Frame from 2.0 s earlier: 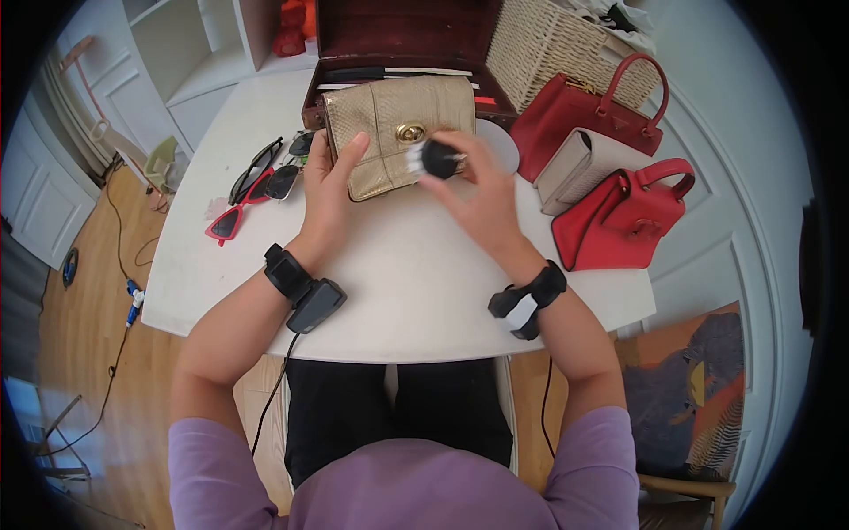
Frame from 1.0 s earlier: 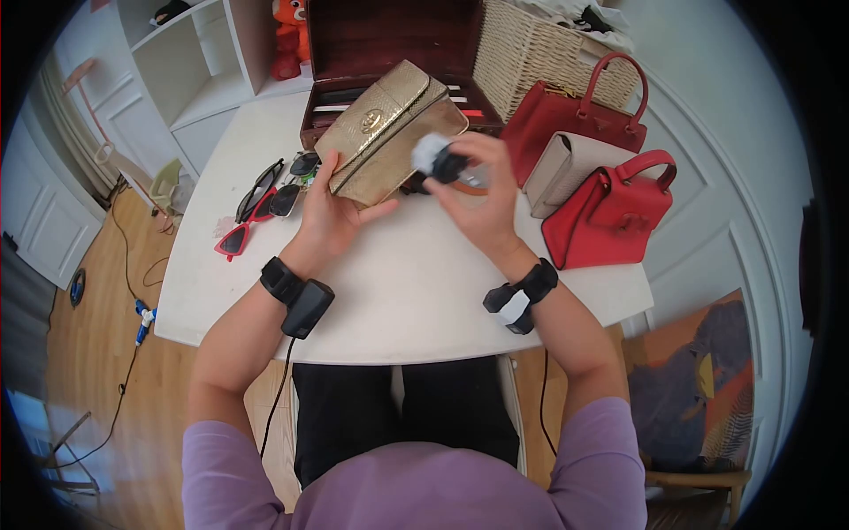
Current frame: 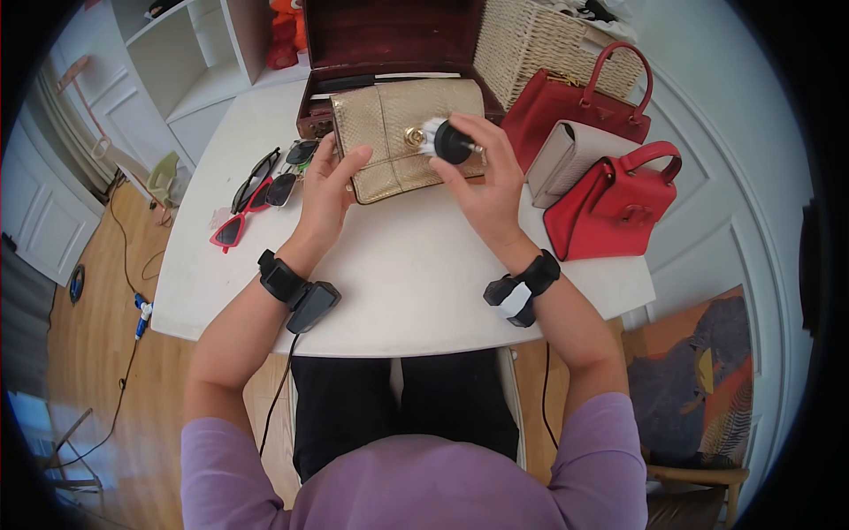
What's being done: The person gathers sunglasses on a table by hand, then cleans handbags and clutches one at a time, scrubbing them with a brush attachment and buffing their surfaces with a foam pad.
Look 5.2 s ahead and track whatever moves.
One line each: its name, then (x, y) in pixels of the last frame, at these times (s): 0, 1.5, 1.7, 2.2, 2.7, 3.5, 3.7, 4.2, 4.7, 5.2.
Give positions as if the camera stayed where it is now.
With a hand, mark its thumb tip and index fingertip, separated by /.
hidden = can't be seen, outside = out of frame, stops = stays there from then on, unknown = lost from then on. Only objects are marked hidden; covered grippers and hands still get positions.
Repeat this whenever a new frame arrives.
gold metallic clutch: (405, 138) (408, 129) (408, 138) (419, 164) (408, 156) (406, 124) (398, 127) (391, 125) (401, 125) (399, 118)
black brush attachment with white bristles: (446, 140) (509, 113) (499, 112) (445, 143) (467, 145) (504, 105) (502, 114) (493, 108) (472, 121) (449, 140)
left hand: (362, 146)/(361, 129) (368, 183)/(388, 143) (370, 186)/(397, 163) (377, 196)/(421, 191) (371, 190)/(400, 174) (361, 154)/(357, 135) (349, 142)/(356, 133) (332, 140)/(358, 139) (356, 146)/(381, 141) (346, 143)/(367, 139)
right hand: (435, 165)/(449, 128) (506, 115)/(518, 96) (489, 127)/(508, 97) (441, 166)/(451, 122) (466, 159)/(467, 122) (508, 121)/(510, 88) (503, 128)/(506, 92) (487, 128)/(499, 93) (459, 144)/(493, 113) (436, 166)/(462, 128)

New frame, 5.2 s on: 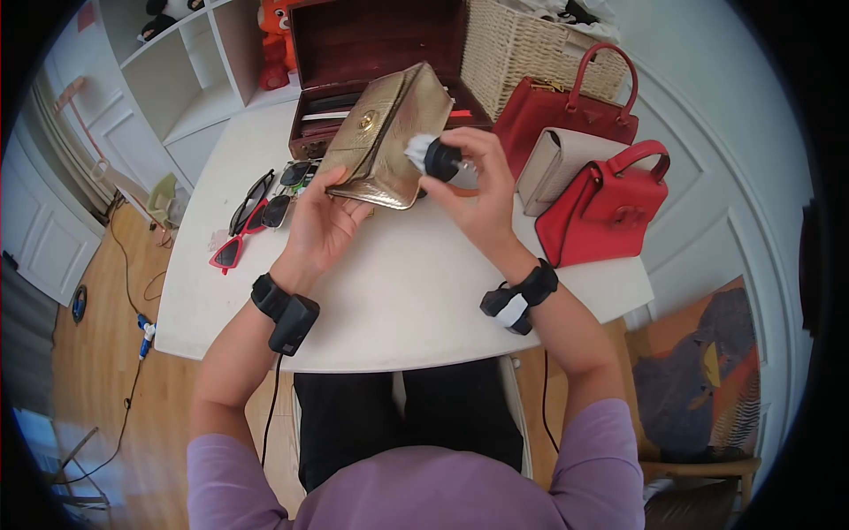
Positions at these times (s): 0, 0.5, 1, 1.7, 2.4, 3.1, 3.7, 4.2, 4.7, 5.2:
gold metallic clutch: (386, 136) (391, 133) (366, 132) (389, 140) (397, 157) (425, 151) (386, 143) (417, 172) (439, 178) (388, 108)
black brush attachment with white bristles: (434, 156) (379, 218) (405, 182) (464, 133) (433, 153) (399, 193) (468, 136) (465, 131) (494, 123) (435, 166)
left hand: (335, 164)/(356, 158) (355, 173)/(374, 174) (356, 168)/(362, 157) (350, 168)/(342, 150) (357, 170)/(350, 155) (373, 192)/(360, 149) (356, 200)/(385, 181) (381, 221)/(414, 214) (369, 205)/(388, 177) (324, 162)/(352, 156)
right hand: (422, 182)/(445, 143) (396, 233)/(377, 218) (416, 200)/(412, 169) (454, 151)/(471, 117) (424, 183)/(429, 145) (406, 217)/(411, 175) (449, 158)/(466, 120) (454, 150)/(466, 114) (504, 118)/(497, 106) (436, 171)/(419, 143)

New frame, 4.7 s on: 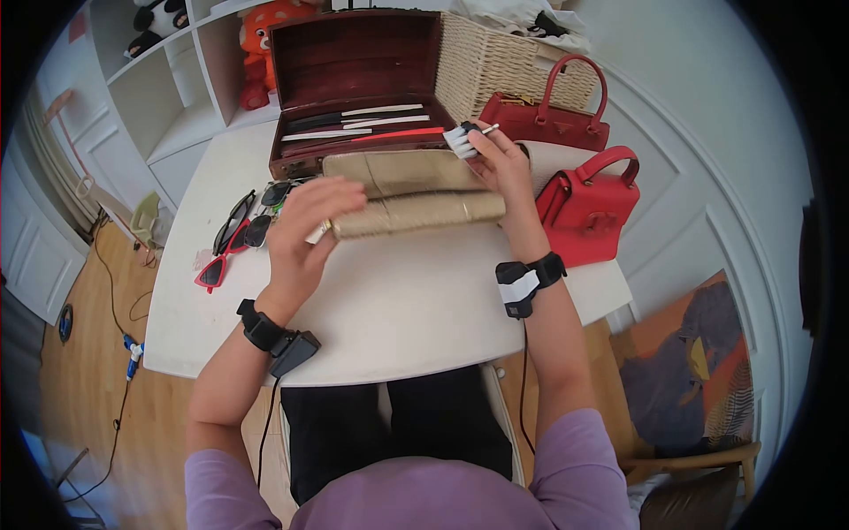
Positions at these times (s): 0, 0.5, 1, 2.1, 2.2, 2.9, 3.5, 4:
gold metallic clutch: (411, 195) (361, 130) (321, 136) (375, 150) (367, 148) (346, 185) (340, 180) (355, 144)
black brush attachment with white bristles: (464, 139) (407, 184) (367, 210) hidden hidden (432, 153) (424, 159) (412, 160)
left hand: (345, 224)/(361, 196) (302, 183)/(328, 177) (317, 187)/(329, 180) (335, 200)/(313, 167) (316, 189)/(314, 164) (284, 181)/(308, 175) (280, 182)/(310, 169) (303, 190)/(334, 184)
right hand: (473, 134)/(467, 122) (408, 188)/(391, 163) (380, 213)/(375, 192) (459, 144)/(439, 144) (474, 138)/(453, 134) (443, 159)/(438, 130) (430, 175)/(431, 138) (406, 193)/(430, 149)

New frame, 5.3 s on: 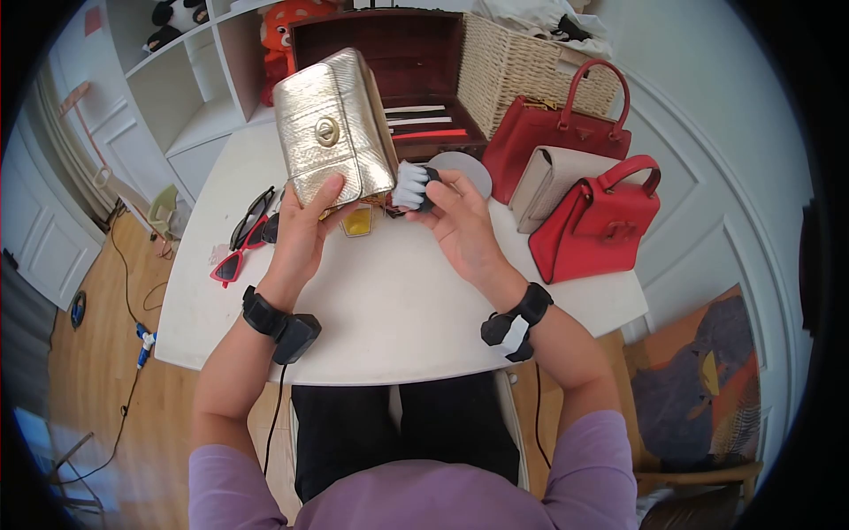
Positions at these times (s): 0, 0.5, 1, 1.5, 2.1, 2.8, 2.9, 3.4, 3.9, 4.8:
gold metallic clutch: (334, 131) (381, 151) (382, 162) (389, 171) (395, 187) (413, 170) (390, 157) (326, 125) (345, 138) (360, 174)
black brush attachment with white bristles: (415, 187) (474, 156) (455, 172) (475, 149) (436, 182) (451, 182) (452, 182) (456, 182) (392, 241) (392, 241)
round orange and gray foam pad: (462, 175) (462, 175) (462, 175) (462, 175) (462, 175) (462, 175) (462, 175) (462, 175) (438, 190) (359, 176)
left hand: (331, 175)/(332, 165) (358, 198)/(344, 181) (361, 203)/(343, 187) (363, 204)/(347, 189) (356, 227)/(380, 223) (356, 215)/(357, 180) (342, 205)/(350, 177) (280, 165)/(305, 159) (301, 167)/(316, 159) (316, 174)/(326, 161)
right hand: (434, 186)/(427, 174) (462, 160)/(481, 142) (433, 187)/(450, 150) (452, 168)/(478, 133) (427, 195)/(438, 148) (492, 148)/(467, 134) (462, 166)/(439, 160) (448, 187)/(465, 165) (431, 204)/(437, 170) (425, 208)/(403, 172)

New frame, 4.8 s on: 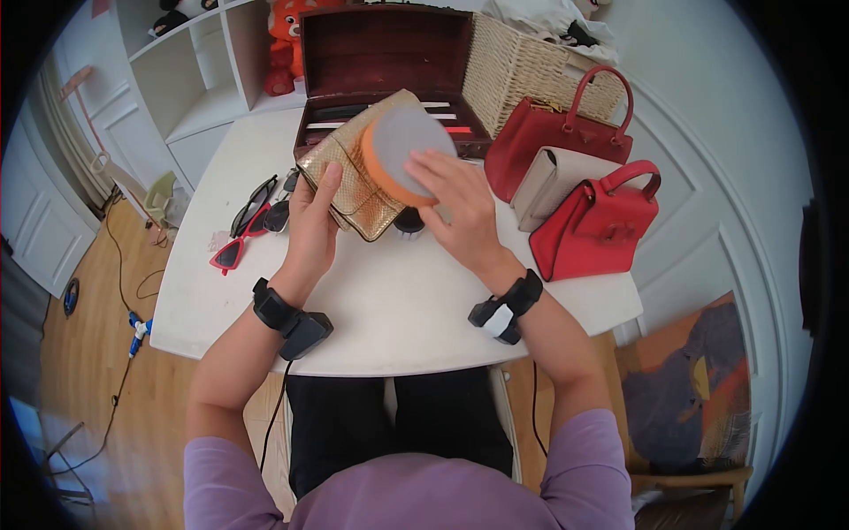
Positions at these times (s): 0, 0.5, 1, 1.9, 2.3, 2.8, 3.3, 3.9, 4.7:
gold metallic clutch: (370, 164) (366, 155) (356, 156) (372, 175) (363, 167) (386, 167) (390, 182) (396, 166) (359, 153)
round orange and gray foam pad: (409, 156) (414, 199) (417, 194) (425, 180) (432, 182) (427, 172) (420, 171) (393, 215) (384, 234)
left hand: (326, 163)/(336, 150) (323, 162)/(325, 152) (314, 157)/(313, 145) (329, 163)/(334, 155) (318, 160)/(329, 153) (356, 183)/(347, 155) (361, 186)/(353, 153) (323, 166)/(337, 148) (282, 155)/(301, 145)
right hand: (433, 201)/(416, 164) (440, 209)/(418, 185) (441, 206)/(419, 190) (441, 198)/(422, 174) (445, 196)/(429, 171) (441, 205)/(423, 173) (454, 198)/(422, 168) (420, 236)/(383, 223) (432, 246)/(389, 241)

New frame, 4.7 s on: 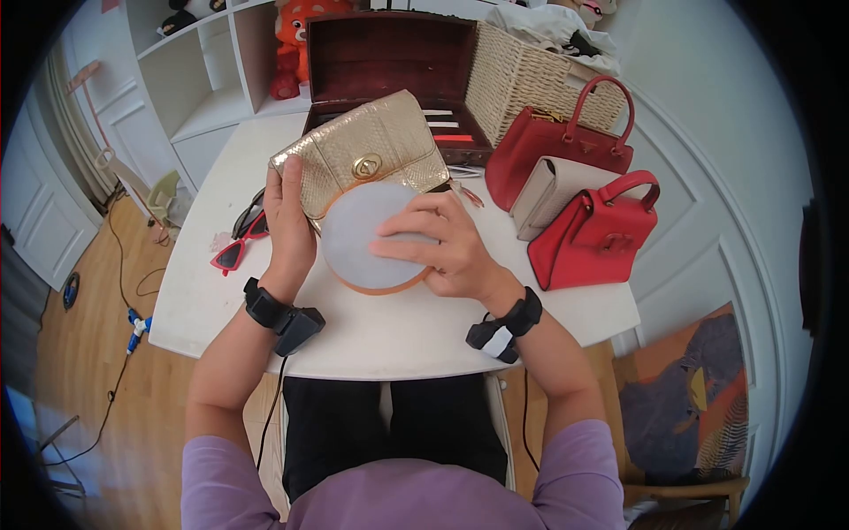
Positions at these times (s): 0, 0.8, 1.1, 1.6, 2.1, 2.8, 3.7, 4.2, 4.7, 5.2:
gold metallic clutch: (361, 159) (361, 149) (351, 159) (361, 173) (355, 150) (349, 139) (409, 183) (376, 191) (365, 176) (362, 175)
round orange and gray foam pad: (378, 237) (370, 235) (476, 147) (452, 157) (460, 153) (411, 182) (417, 176) (421, 173) (441, 153) (447, 150)
left hand: (285, 159)/(304, 149) (295, 161)/(338, 160) (298, 156)/(326, 153) (298, 160)/(323, 153) (308, 170)/(327, 159) (336, 181)/(352, 169) (345, 176)/(355, 160) (341, 172)/(339, 157) (326, 164)/(321, 149) (317, 161)/(316, 148)
right hand: (430, 253)/(387, 246) (406, 250)/(391, 228) (491, 160)/(496, 152) (454, 186)/(465, 158) (471, 183)/(477, 151) (421, 232)/(402, 202) (472, 178)/(452, 169) (443, 203)/(431, 177) (464, 192)/(430, 177) (471, 197)/(437, 177)

